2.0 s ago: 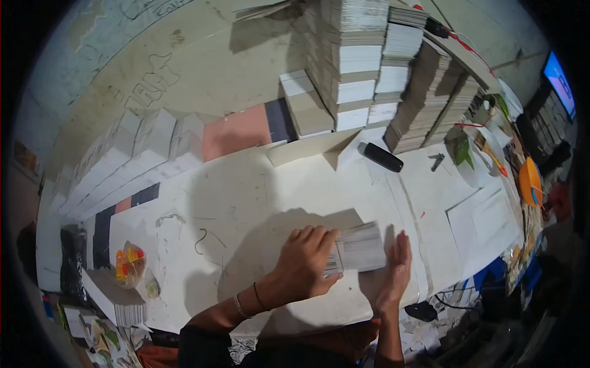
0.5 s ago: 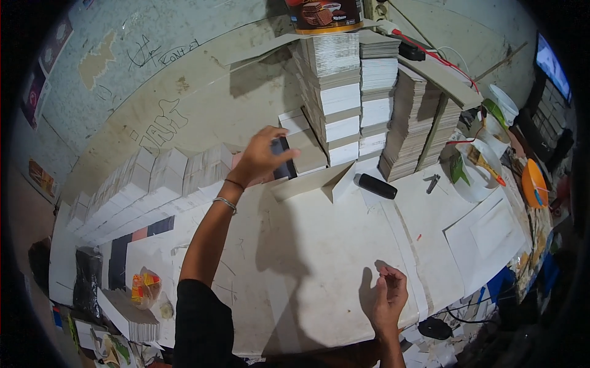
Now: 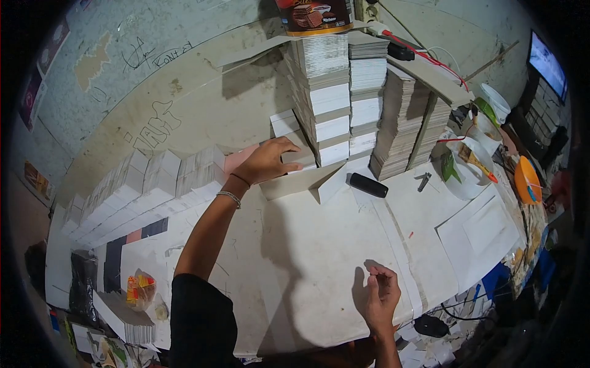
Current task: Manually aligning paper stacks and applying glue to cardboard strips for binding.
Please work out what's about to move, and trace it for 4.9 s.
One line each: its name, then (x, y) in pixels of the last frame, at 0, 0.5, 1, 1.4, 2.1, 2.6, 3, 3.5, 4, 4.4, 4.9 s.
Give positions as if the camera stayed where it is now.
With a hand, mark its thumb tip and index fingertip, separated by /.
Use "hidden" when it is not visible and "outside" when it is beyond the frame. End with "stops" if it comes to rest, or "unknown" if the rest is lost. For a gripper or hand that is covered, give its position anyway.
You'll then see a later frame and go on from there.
stack of long grey cardboard strips: (295, 138) (288, 139) (272, 146) (238, 192) (349, 284) (363, 283) (361, 283) (359, 283) (330, 292) (328, 290) (325, 294)
tan rubber band: hidden hidden hidden hidden hidden (337, 295) (328, 298) (328, 302) (339, 265) (347, 234) (355, 194)
left hand: (300, 171)/(298, 153) (284, 161)/(305, 141) (258, 154)/(260, 137) (211, 220)/(209, 192) (325, 306)/(294, 254) (339, 313)/(323, 271) (333, 311)/(319, 278) (322, 313)/(311, 277) (292, 318)/(270, 274) (290, 318)/(273, 273) (290, 316)/(288, 278)
right hand: (371, 276)/(374, 268) (368, 277)/(373, 267) (367, 276)/(370, 268) (330, 265)/(306, 267) (385, 284)/(370, 260) (369, 312)/(378, 299) (335, 313)/(341, 309) (344, 312)/(349, 309) (448, 248)/(451, 242) (393, 222)/(390, 214) (339, 310)/(334, 260)

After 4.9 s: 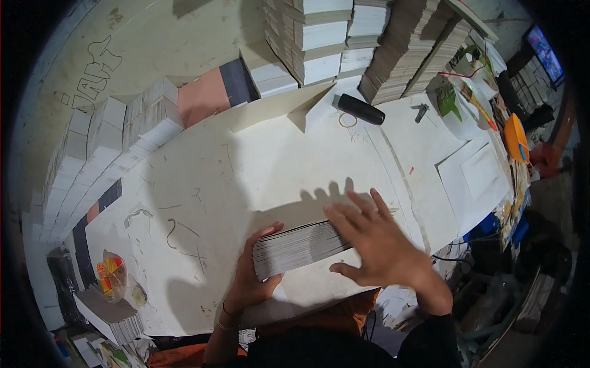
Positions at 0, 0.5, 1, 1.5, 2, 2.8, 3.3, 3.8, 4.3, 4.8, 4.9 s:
stack of long grey cardboard strips: (318, 243) (325, 241) (329, 241) (325, 247) (320, 247) (321, 248) (318, 254) stops
left hand: (279, 273)/(272, 229) (231, 282)/(293, 218) (245, 247)/(314, 213) (198, 275)/(275, 232) (227, 272)/(296, 226) (216, 259)/(292, 228) (176, 300)/(241, 249) (210, 307)/(277, 250) (254, 263)/(311, 228) (197, 295)/(258, 247) (187, 308)/(248, 258)
right hand: (338, 262)/(329, 202) (319, 265)/(338, 206) (320, 265)/(339, 204) (309, 277)/(322, 221) (313, 279)/(323, 220) (288, 286)/(305, 221) (296, 285)/(324, 220) (306, 286)/(325, 221) (307, 282)/(329, 219) (304, 279)/(336, 216) (301, 282)/(334, 215)

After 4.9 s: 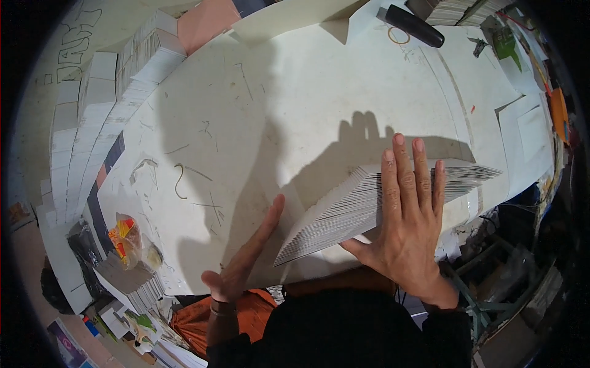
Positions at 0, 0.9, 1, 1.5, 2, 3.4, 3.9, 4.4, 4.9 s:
stack of long grey cardboard strips: (369, 201) (373, 201) (374, 201) (372, 205) (372, 200) (373, 204) (380, 200) (397, 181) (483, 176)
left hand: (199, 281)/(275, 203) (267, 226)/(351, 173) (279, 220)/(356, 169) (340, 206)/(379, 163) (221, 260)/(295, 186) (301, 209)/(365, 169) (371, 239)/(383, 167) (384, 202)/(400, 163) (490, 174)/(482, 161)

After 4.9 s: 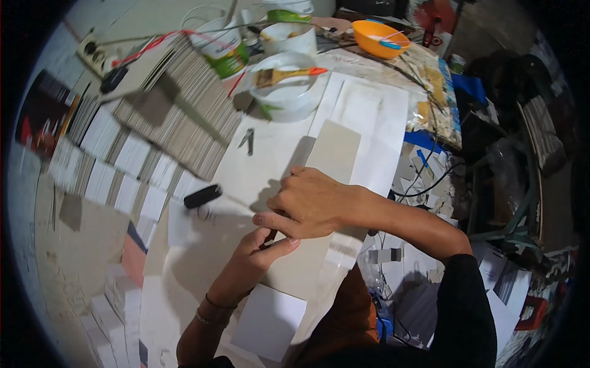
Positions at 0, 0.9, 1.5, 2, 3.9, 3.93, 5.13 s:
stack of long grey cardboard strips: (302, 244) (336, 181) (340, 172) (343, 169) (355, 174) (363, 172) (352, 173)
black oblong rubbing tool: (203, 196) (203, 196) (203, 196) (203, 196) (215, 199) (227, 183) (373, 110)
left hand: (298, 242)/(296, 232) (328, 185)/(307, 170) (327, 188)/(322, 173) (334, 181)/(336, 163) (349, 116)/(351, 113) (351, 116)/(353, 113) (343, 125)/(349, 110)
right hand: (264, 223)/(287, 215) (312, 168)/(329, 164) (316, 175)/(325, 164) (341, 151)/(340, 141) (245, 207)/(228, 197) (256, 199)/(237, 186) (378, 123)/(373, 129)

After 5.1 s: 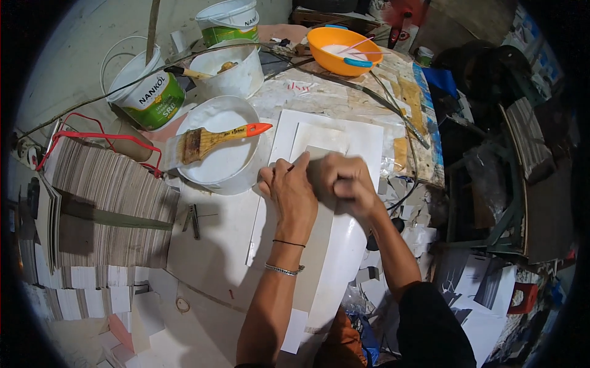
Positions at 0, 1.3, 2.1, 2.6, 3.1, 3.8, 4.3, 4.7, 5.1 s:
stack of long grey cardboard strips: (315, 235) (308, 243) (310, 239) (309, 244) stops
black oblong rubbing tool: (336, 182) (335, 211) (350, 159) (339, 198) (339, 173) (329, 189) (349, 152) (338, 178) (344, 177)
left hand: (300, 177)/(305, 157) (299, 182)/(303, 162) (297, 183)/(301, 165) (295, 186)/(301, 167) (296, 188)/(302, 167) (294, 195)/(302, 174) stops
right hand: (342, 193)/(336, 190) (340, 212)/(330, 205) (343, 161)/(333, 169) (338, 198)/(329, 194) (339, 172)/(332, 174) (336, 188)/(329, 185) (344, 153)/(333, 160) (341, 178)/(333, 176) (344, 177)/(336, 176)

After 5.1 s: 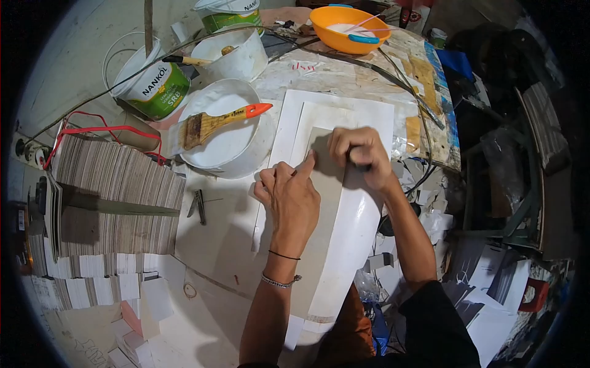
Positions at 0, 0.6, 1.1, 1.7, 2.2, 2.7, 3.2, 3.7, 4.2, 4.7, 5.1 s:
stack of long grey cardboard strips: (318, 228) (319, 229) (320, 228) (316, 227) (318, 223) (320, 224) (313, 226) (321, 225) (316, 235) (315, 237) (312, 241)
black oblong rubbing tool: (356, 157) (357, 153) (354, 159) (348, 231) (355, 235) (358, 197) (340, 227) (345, 288) (346, 236) (344, 212) (342, 231)
left hand: (307, 181)/(314, 158) (302, 178)/(312, 159) (303, 182)/(313, 161) (307, 180)/(290, 162) (306, 180)/(263, 161) (308, 182)/(249, 167) (303, 185)/(246, 174) (303, 189)/(248, 179) (300, 194)/(247, 187) (300, 200)/(246, 192) (297, 205)/(245, 196)
right hand: (355, 157)/(348, 157) (354, 158)/(346, 155) (356, 155)/(349, 157) (347, 241)/(345, 227) (358, 250)/(347, 243) (362, 214)/(352, 216) (350, 248)/(342, 238) (349, 296)/(340, 279) (352, 252)/(342, 244) (344, 245)/(341, 235) (343, 262)/(338, 248)

